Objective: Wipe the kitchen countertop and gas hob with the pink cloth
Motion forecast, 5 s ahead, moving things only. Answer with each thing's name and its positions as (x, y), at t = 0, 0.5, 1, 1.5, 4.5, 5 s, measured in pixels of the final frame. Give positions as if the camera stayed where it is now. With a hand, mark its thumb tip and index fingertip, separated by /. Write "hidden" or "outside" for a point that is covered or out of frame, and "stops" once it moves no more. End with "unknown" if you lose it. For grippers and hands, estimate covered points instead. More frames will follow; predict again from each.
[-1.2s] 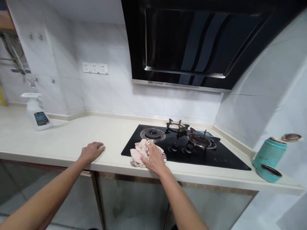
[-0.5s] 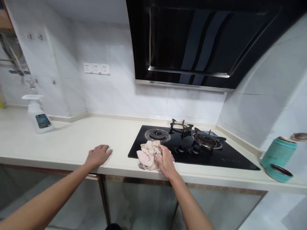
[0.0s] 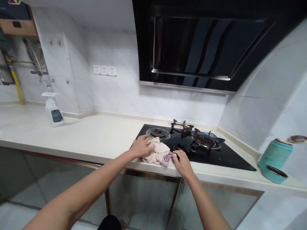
pink cloth: (157, 153) (160, 153) (126, 146) (162, 154) (102, 155) (183, 171)
left hand: (153, 147)/(150, 140) (171, 158)/(165, 147) (137, 146)/(135, 142) (174, 154)/(169, 148) (107, 149)/(101, 147) (193, 185)/(186, 168)
right hand: (174, 156)/(172, 154) (178, 155)/(175, 155) (214, 172)/(214, 165) (217, 175)/(218, 167) unknown

